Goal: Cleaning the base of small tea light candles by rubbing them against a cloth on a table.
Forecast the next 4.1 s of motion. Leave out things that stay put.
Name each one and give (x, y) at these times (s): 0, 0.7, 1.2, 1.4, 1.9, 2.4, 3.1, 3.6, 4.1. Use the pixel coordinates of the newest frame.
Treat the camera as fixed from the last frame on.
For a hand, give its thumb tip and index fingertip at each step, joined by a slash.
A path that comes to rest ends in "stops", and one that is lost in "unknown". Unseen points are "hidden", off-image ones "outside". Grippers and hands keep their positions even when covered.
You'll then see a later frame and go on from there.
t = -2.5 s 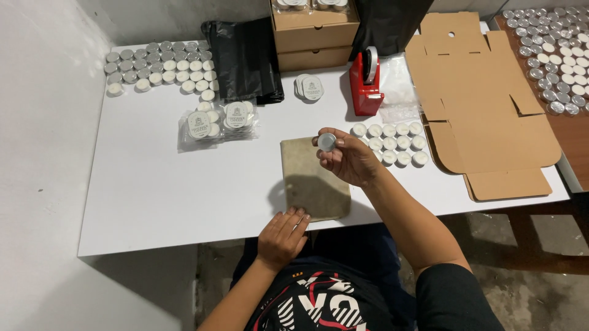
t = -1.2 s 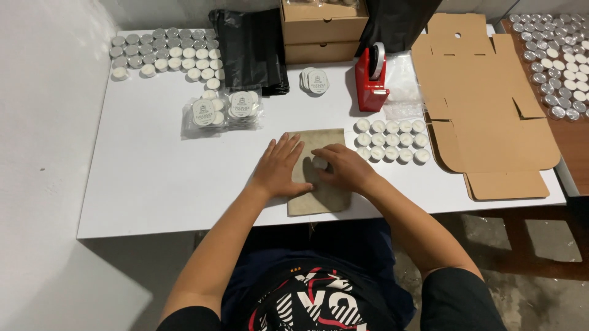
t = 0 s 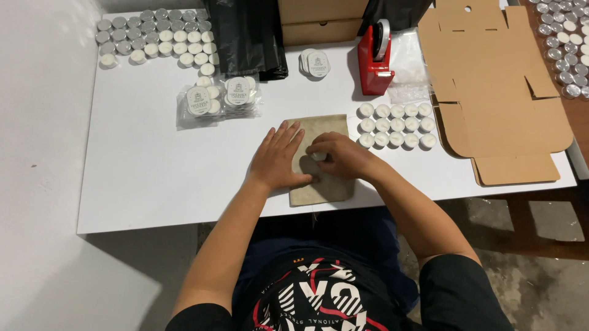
right hand: (318, 165)/(309, 152) (311, 159)/(312, 145) (313, 168)/(311, 154) (318, 152)/(312, 141) (317, 152)/(312, 136) (317, 157)/(311, 136) (316, 157)/(313, 136) (313, 152)/(310, 139) (314, 152)/(311, 139)

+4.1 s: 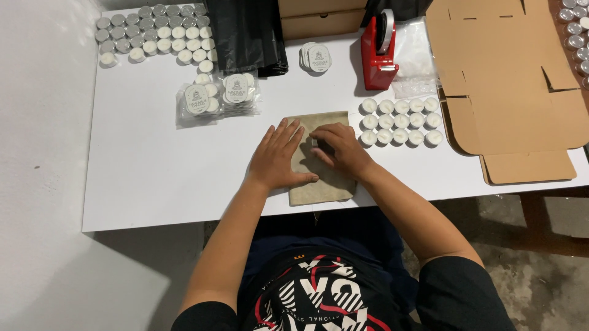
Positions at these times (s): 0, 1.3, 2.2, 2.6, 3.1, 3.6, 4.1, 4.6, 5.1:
white tea light candle in metal cup: (315, 143) (311, 157) (310, 154) (311, 142) (313, 145) (313, 142) (323, 147) (334, 147) (402, 125)
right hand: (314, 149)/(311, 136) (310, 165)/(309, 149) (309, 163)/(309, 147) (313, 152)/(313, 133) (315, 145)/(311, 136) (314, 145)/(312, 134) (323, 156)/(318, 140) (333, 160)/(331, 134) (393, 134)/(404, 113)

